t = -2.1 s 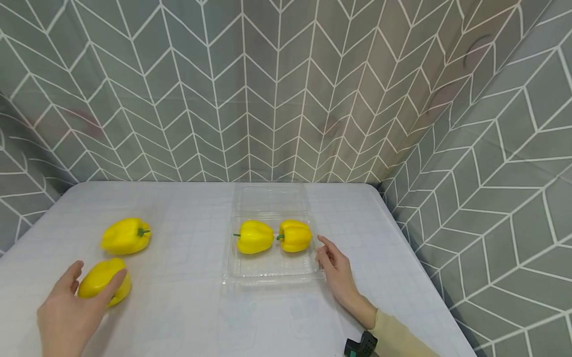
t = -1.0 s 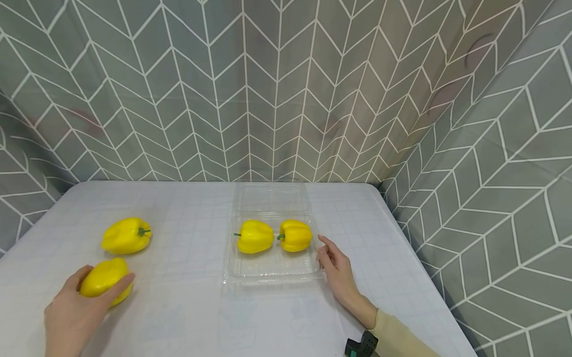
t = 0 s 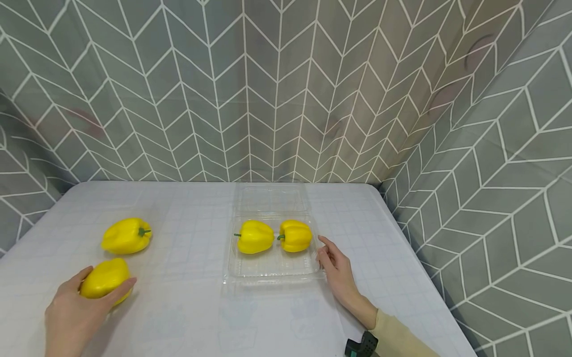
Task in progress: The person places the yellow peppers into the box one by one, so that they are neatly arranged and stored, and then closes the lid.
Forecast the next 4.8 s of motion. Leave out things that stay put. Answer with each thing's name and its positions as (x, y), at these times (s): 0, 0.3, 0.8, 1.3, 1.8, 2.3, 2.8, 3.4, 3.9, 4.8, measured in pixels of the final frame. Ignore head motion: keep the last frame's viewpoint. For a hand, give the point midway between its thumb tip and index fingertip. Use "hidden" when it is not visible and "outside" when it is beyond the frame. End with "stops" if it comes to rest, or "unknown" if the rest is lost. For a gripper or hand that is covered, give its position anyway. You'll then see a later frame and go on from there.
yellow bell pepper: (107, 283) (106, 280) (111, 278) (116, 277) (125, 275) (141, 270) (160, 260) (181, 250) (198, 242) (215, 240)

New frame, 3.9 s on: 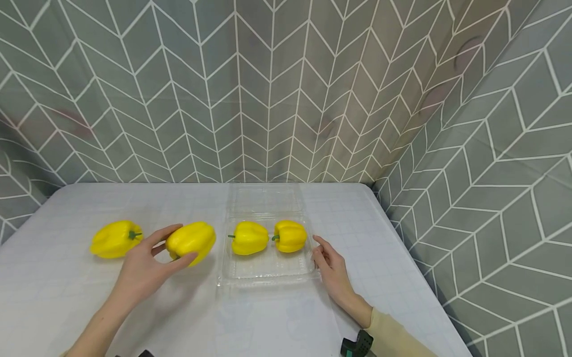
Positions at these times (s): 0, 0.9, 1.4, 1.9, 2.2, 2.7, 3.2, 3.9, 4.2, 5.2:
yellow bell pepper: (191, 244) (208, 242) (220, 240) (231, 242) (239, 243) (249, 249) (253, 256) (251, 258) stops
left hand: (183, 241) (200, 240) (211, 238) (221, 239) (229, 240) (240, 246) (243, 252) (241, 257) (240, 259) (240, 262)

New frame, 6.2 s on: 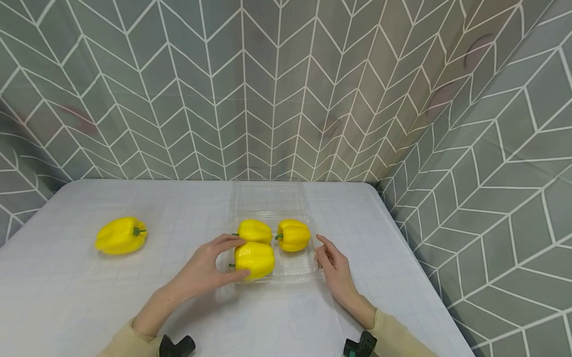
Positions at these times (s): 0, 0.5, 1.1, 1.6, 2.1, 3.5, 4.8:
left hand: (245, 260) (245, 262) (245, 262) (244, 259) (240, 257) (196, 229) (111, 241)

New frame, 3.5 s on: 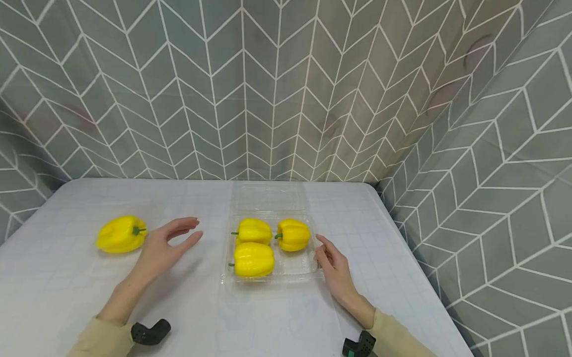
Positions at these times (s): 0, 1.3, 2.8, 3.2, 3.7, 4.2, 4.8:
yellow bell pepper: (121, 235) (118, 231) (111, 230) (112, 230) (111, 231) (113, 231) (145, 221)
left hand: (196, 228) (111, 240) (85, 238) (86, 234) (87, 234) (89, 235) (123, 224)

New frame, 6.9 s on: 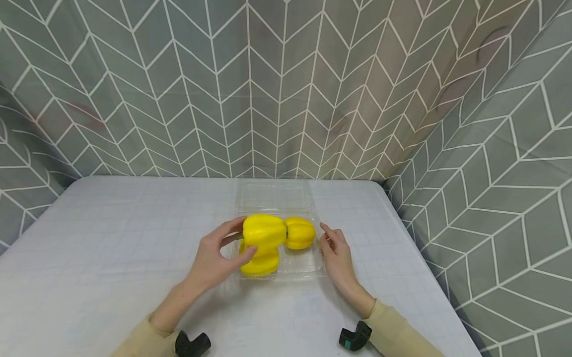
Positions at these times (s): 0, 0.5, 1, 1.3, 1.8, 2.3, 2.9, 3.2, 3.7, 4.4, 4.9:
yellow bell pepper: (265, 233) (287, 242) (300, 246) (303, 250) (304, 253) stops
left hand: (249, 235) (272, 245) (287, 248) (292, 251) (293, 254) (293, 255) (292, 259) (290, 260) (289, 260) (278, 241) (263, 225)

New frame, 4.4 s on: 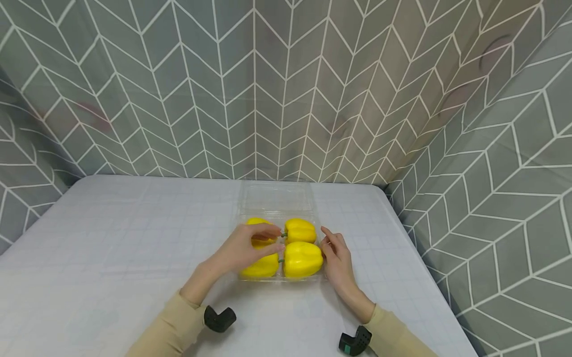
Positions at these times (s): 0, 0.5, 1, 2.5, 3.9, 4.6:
clear plastic clamshell box lid: (276, 196) (276, 196) (276, 196) (276, 195) (278, 178) (280, 193)
left hand: (280, 243) (266, 227) (237, 208) (230, 211) stops
right hand: (322, 236) (322, 236) (321, 236) (318, 216) stops

